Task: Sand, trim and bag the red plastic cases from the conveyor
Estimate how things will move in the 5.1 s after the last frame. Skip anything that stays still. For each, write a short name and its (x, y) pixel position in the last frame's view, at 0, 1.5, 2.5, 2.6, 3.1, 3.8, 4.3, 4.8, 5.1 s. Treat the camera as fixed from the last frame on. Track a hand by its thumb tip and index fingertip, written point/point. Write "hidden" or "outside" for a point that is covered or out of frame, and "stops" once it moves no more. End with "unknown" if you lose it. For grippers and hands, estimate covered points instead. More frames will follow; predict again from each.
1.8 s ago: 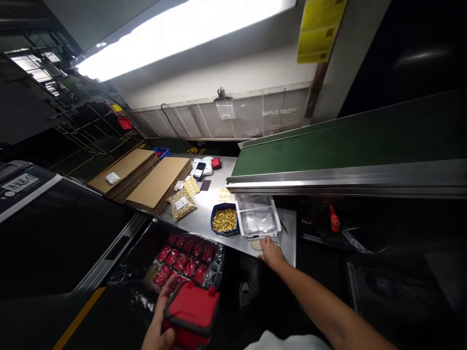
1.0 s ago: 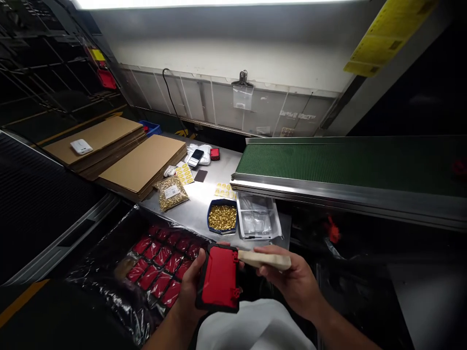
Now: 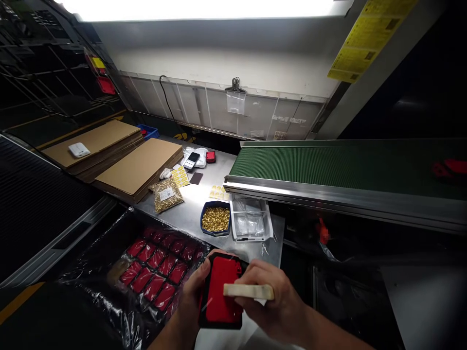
red and black plastic case: (223, 291) (200, 285) (235, 289) (233, 304) (236, 290) (237, 308) (230, 302) (237, 298) (234, 300)
round beige sanding pad: (248, 291) (246, 245) stops
left hand: (211, 258)/(227, 253) (196, 295)/(189, 255) (215, 283)/(227, 264) (223, 285)/(237, 257) (245, 342)/(232, 255) outside/(229, 274) (245, 337)/(223, 266) unknown
right hand: (242, 296)/(239, 292) (246, 248)/(240, 257) (252, 268)/(241, 258) (249, 284)/(235, 270) (255, 297)/(251, 260) (262, 271)/(245, 275) (271, 259)/(263, 257) (245, 331)/(250, 259) (245, 327)/(253, 259)

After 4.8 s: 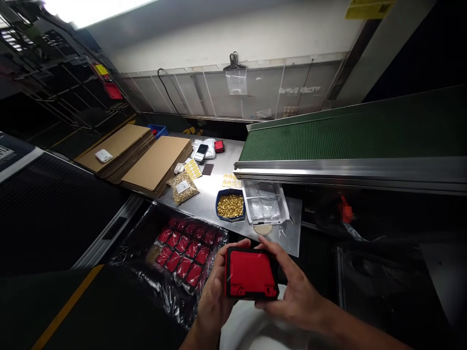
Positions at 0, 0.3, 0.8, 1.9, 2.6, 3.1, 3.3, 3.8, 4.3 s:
red and black plastic case: (251, 274) (248, 276) (239, 273) (248, 281) (249, 275) (252, 273) (254, 277) (257, 287) (263, 296)
small metal clipper: (282, 231) (282, 231) (282, 231) (266, 231) (242, 258) (245, 258) (253, 254) (248, 259) (254, 261)
right hand: (261, 303)/(261, 239) (261, 300)/(264, 239) (264, 245)/(249, 283) (271, 238)/(267, 231) (248, 264)/(238, 265) (252, 263)/(245, 268) (256, 260)/(249, 260) (254, 265)/(245, 262) (263, 264)/(253, 264)

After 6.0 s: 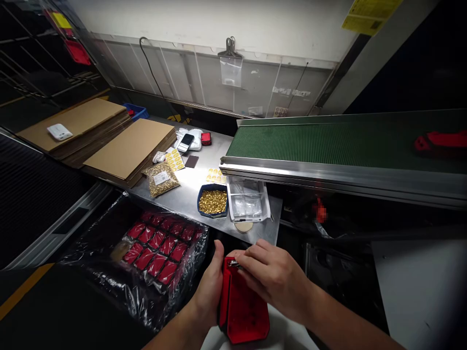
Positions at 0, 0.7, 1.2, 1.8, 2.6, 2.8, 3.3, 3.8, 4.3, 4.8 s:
red and black plastic case: (244, 301) (242, 282) (252, 263) (254, 271) (261, 264) (259, 265) (254, 272) (247, 285) (230, 276) (231, 280)
small metal clipper: (235, 264) (248, 268) (267, 230) (258, 238) (281, 229) (282, 231) (273, 240) (286, 217) (263, 245) (263, 231)
left hand: (225, 242)/(251, 257) (221, 239)/(245, 249) (240, 258)/(236, 237) (260, 283)/(250, 246) (247, 277)/(238, 250) (247, 277)/(240, 257) (246, 268)/(244, 265) (227, 253)/(255, 244) (212, 248)/(242, 241) (205, 258)/(234, 243)
right hand: (243, 269)/(234, 263) (257, 278)/(250, 264) (275, 228)/(265, 242) (263, 230)/(260, 248) (289, 230)/(277, 238) (291, 232)/(278, 240) (279, 242)/(269, 246) (291, 222)/(283, 223) (264, 240)/(266, 251) (261, 232)/(264, 232)

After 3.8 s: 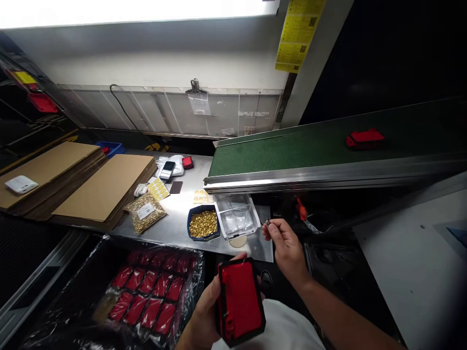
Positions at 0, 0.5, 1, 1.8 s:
red and black plastic case: (241, 300) (225, 296) (226, 300) (237, 277)
small metal clipper: (266, 225) (259, 257) (257, 242) (259, 232)
left hand: (217, 274)/(244, 258) (204, 272)/(232, 257) (198, 284)/(225, 262) (244, 300)/(238, 252)
right hand: (270, 228)/(266, 231) (259, 251)/(263, 262) (256, 244)/(258, 243) (248, 286)/(234, 254)

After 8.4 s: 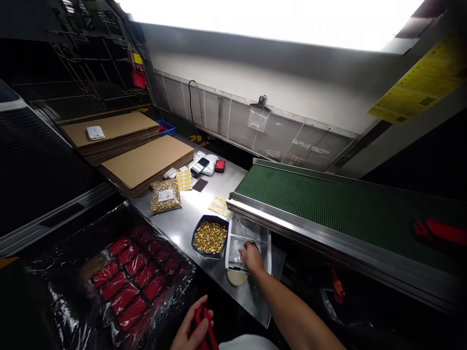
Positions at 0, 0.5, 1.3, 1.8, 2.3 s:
red and black plastic case: (206, 329) (246, 308) (249, 286) (247, 286) (230, 297)
clear plastic bag: (246, 243) (248, 241) (248, 239) (247, 246) (268, 262)
left hand: (209, 313)/(208, 297) (253, 297)/(240, 276) (255, 285)/(245, 263) (256, 281)/(247, 262) (222, 278)/(238, 272)
right hand: (240, 249)/(243, 247) (243, 243)/(245, 247) (241, 244)/(240, 245) (263, 233)/(261, 238) (270, 246)/(274, 250)

